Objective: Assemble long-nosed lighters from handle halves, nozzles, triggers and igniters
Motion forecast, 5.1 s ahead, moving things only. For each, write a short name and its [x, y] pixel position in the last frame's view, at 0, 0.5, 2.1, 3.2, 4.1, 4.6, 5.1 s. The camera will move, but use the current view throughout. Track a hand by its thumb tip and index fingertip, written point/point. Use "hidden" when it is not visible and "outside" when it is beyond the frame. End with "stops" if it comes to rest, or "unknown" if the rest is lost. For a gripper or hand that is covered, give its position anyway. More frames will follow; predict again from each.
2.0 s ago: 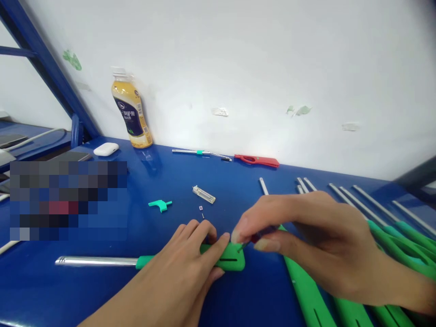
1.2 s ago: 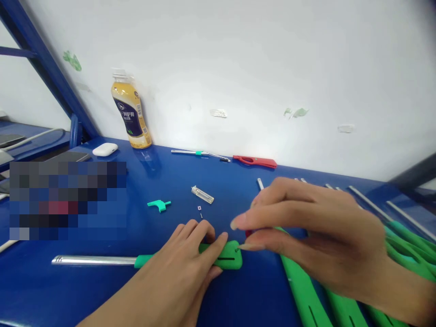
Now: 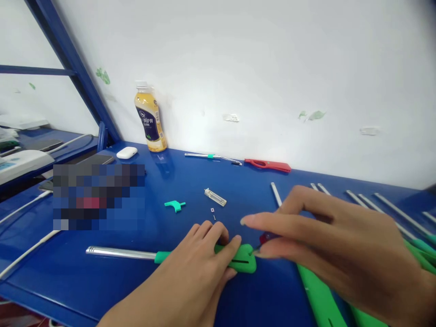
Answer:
green long-nosed lighter: [170, 257] [168, 256] [251, 258] hidden hidden hidden hidden
small purple-handled screwdriver: [263, 241] [263, 230] outside hidden hidden [351, 252] hidden
red handle half with sticker: [268, 164] [268, 164] [268, 164] [268, 164] [266, 163] [199, 248] [171, 305]
red handle half with ribbed interior: [268, 168] [268, 168] [268, 168] [268, 168] [265, 167] [196, 258] [159, 315]
right hand: [270, 231]/[246, 221] [262, 226]/[243, 211] outside/[308, 322] [344, 223]/[353, 216] [275, 177]/[275, 165] [249, 247]/[249, 231] [233, 290]/[223, 267]

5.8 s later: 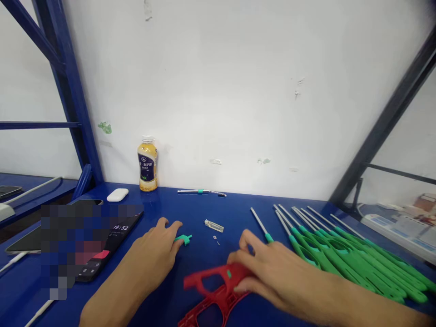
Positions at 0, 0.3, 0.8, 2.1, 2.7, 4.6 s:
small purple-handled screwdriver: hidden hidden [260, 241] [248, 248] stops
red handle half with sticker: [221, 276] [242, 219] [241, 224] stops
metal nozzle with teal collar and wires: [202, 192] [202, 192] [202, 192] [201, 191] [200, 192] [218, 191]
left hand: [176, 238]/[179, 229] [184, 250]/[183, 237] [183, 252]/[179, 244] [186, 250]/[181, 241] [186, 251]/[182, 241] [184, 237]/[184, 238]
right hand: [233, 295]/[231, 273] [244, 229]/[245, 218] [234, 228]/[233, 216] [198, 197]/[198, 188] [197, 195]/[194, 188] [220, 193]/[219, 195]

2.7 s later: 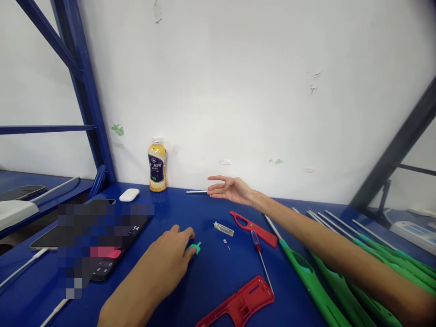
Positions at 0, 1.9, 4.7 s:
metal nozzle with teal collar and wires: [209, 193] [228, 192] hidden
left hand: [196, 253]/[192, 242] [193, 239]/[194, 240] unknown
right hand: [206, 196]/[203, 188] [230, 194]/[229, 196] unknown

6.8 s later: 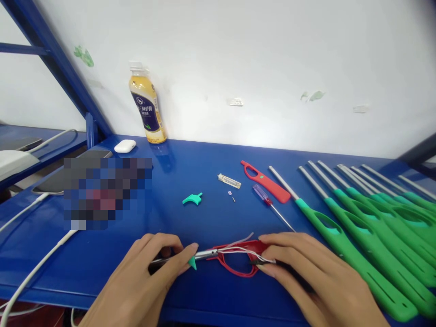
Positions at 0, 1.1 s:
left hand: [163, 263]/[196, 246] [183, 233]/[189, 213]

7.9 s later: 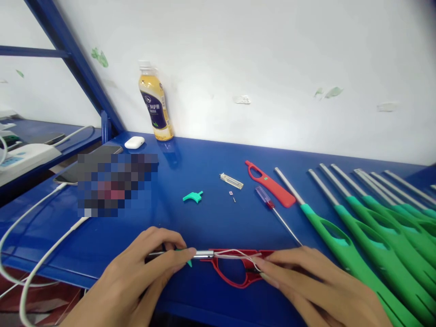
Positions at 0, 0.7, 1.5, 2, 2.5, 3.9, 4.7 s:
left hand: [167, 266]/[190, 255] [151, 274]/[201, 249] [171, 259]/[199, 251] [188, 264]/[213, 251] [213, 249]/[228, 250] [171, 254]/[209, 249] [184, 259]/[206, 255]
right hand: [276, 273]/[252, 269] [273, 273]/[251, 267] [272, 275]/[254, 268] [280, 273]/[259, 270] [286, 269]/[260, 268] [282, 268]/[257, 265] [276, 268]/[255, 266]

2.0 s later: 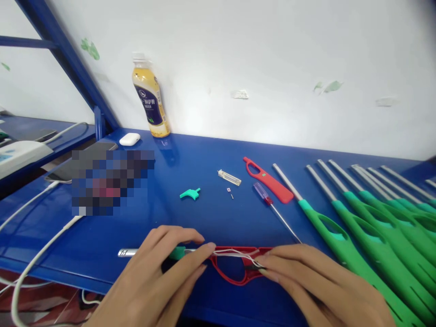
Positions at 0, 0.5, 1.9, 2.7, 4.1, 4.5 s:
left hand: [185, 262]/[211, 248] [210, 246]/[225, 247] [168, 252]/[206, 246] [181, 256]/[204, 252] [185, 252]/[189, 228] [186, 252]/[190, 241]

